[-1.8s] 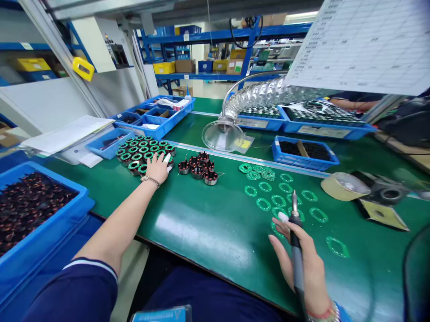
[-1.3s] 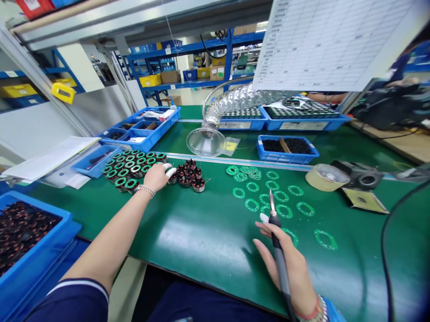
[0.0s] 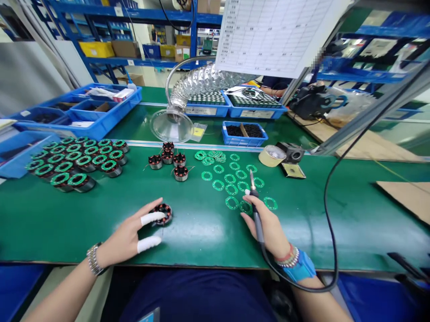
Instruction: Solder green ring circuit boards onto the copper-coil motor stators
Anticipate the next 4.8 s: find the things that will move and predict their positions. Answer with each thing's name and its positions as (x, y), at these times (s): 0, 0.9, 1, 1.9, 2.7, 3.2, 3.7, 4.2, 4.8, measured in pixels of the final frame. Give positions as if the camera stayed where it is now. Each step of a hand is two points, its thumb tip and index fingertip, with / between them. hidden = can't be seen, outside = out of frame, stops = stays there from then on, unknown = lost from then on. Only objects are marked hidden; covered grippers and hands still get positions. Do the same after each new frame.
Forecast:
soldering iron: (257, 217) (221, 235) (220, 235) (211, 232) (223, 233) (238, 221) (237, 216) (237, 221) (206, 237)
copper-coil motor stator: (162, 215) (169, 224) (169, 223) (181, 241) (181, 241) (159, 236) (165, 246) (171, 237) (171, 237)
green ring circuit board: (232, 203) (209, 226) (209, 226) hidden (207, 227) stops
left hand: (158, 238)/(166, 214) (172, 234)/(170, 207) (171, 236)/(168, 207) (176, 253)/(187, 226) (186, 266)/(180, 219) (145, 230)/(164, 230) (161, 274)/(177, 231) (171, 257)/(177, 218) (155, 239)/(155, 241)
right hand: (243, 212)/(243, 197) (211, 233)/(206, 217) (211, 232)/(205, 216) (195, 230)/(192, 219) (206, 227)/(204, 214) (218, 210)/(221, 200) (218, 209)/(223, 200) (218, 211)/(222, 202) (191, 241)/(186, 223)

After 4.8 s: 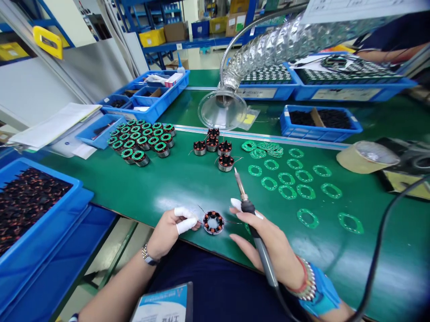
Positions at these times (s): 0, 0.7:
soldering iron: (257, 237) (272, 233)
left hand: (199, 220)/(198, 222) (204, 208)/(202, 205)
right hand: (236, 235)/(235, 215) (246, 228)/(251, 210)

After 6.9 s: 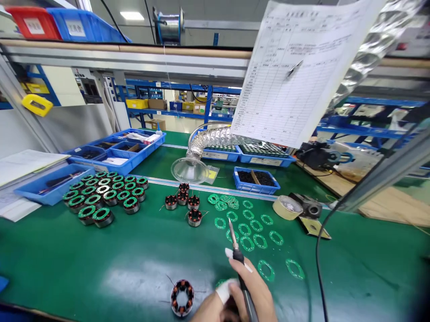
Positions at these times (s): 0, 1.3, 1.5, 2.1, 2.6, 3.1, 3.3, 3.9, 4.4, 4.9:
soldering iron: (243, 282) (200, 234) stops
small pile of green ring boards: (231, 202) (225, 196) (225, 197) (226, 198) (230, 200) stops
left hand: (248, 315)/(254, 301) (204, 231)/(205, 228) stops
right hand: (233, 284)/(230, 262) (222, 200)/(221, 195) (224, 200)/(224, 196) (225, 200)/(225, 196) (229, 197)/(231, 195) unknown

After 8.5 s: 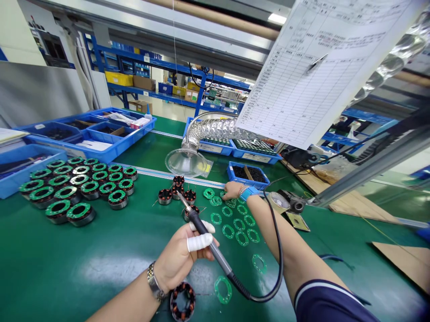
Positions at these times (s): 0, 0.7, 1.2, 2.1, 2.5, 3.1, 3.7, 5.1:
soldering iron: (207, 240) (208, 241) (209, 240) (210, 242) (217, 243) (304, 302) (339, 288) (256, 317)
copper-coil motor stator: (182, 301) (182, 301) (182, 301) (182, 301) (182, 301) (182, 301) (185, 301) (197, 295)
blue-handled cutting pliers: (335, 259) (335, 259) (335, 259) (335, 259) (335, 259) (335, 259) (334, 267) (237, 308)
left hand: (214, 236)/(212, 230) (216, 239)/(214, 231) (215, 238)/(213, 230) (215, 238)/(213, 231) (218, 238)/(216, 233) outside (190, 287)/(191, 267) (214, 301)/(212, 304)
right hand: (224, 196)/(225, 193) (231, 200)/(231, 196) (227, 199)/(226, 194) (236, 194)/(235, 187) (270, 266)/(267, 241) (288, 283)/(281, 261) (322, 263)/(313, 254) (240, 311)/(237, 292)

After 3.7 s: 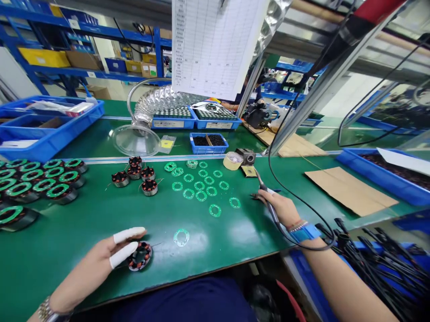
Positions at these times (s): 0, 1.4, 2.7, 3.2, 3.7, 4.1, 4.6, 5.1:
soldering iron: (271, 210) (200, 247) (274, 212) (191, 247) (211, 247) (215, 240) (211, 242) (211, 240)
copper-coil motor stator: (140, 257) (152, 249) (145, 258) (140, 258) (140, 256) (140, 255) (142, 251) (142, 250)
green ring circuit board: (181, 237) (181, 237) (181, 237) (179, 242) (172, 243) stops
blue-handled cutting pliers: (265, 196) (180, 245) (265, 205) (269, 210) stops
left hand: (139, 245)/(146, 231) (163, 248)/(165, 251) (120, 280)/(125, 243) (141, 272)/(140, 242) (142, 267)/(146, 239) (140, 266)/(150, 238) (142, 263)/(150, 236) (142, 262)/(149, 235)
right hand: (261, 197)/(257, 193) (190, 248)/(187, 236) (258, 206)/(267, 199) (181, 248)/(174, 241) (196, 245)/(189, 233) (199, 239)/(195, 236) (195, 241)/(190, 239) (196, 242)/(190, 240)

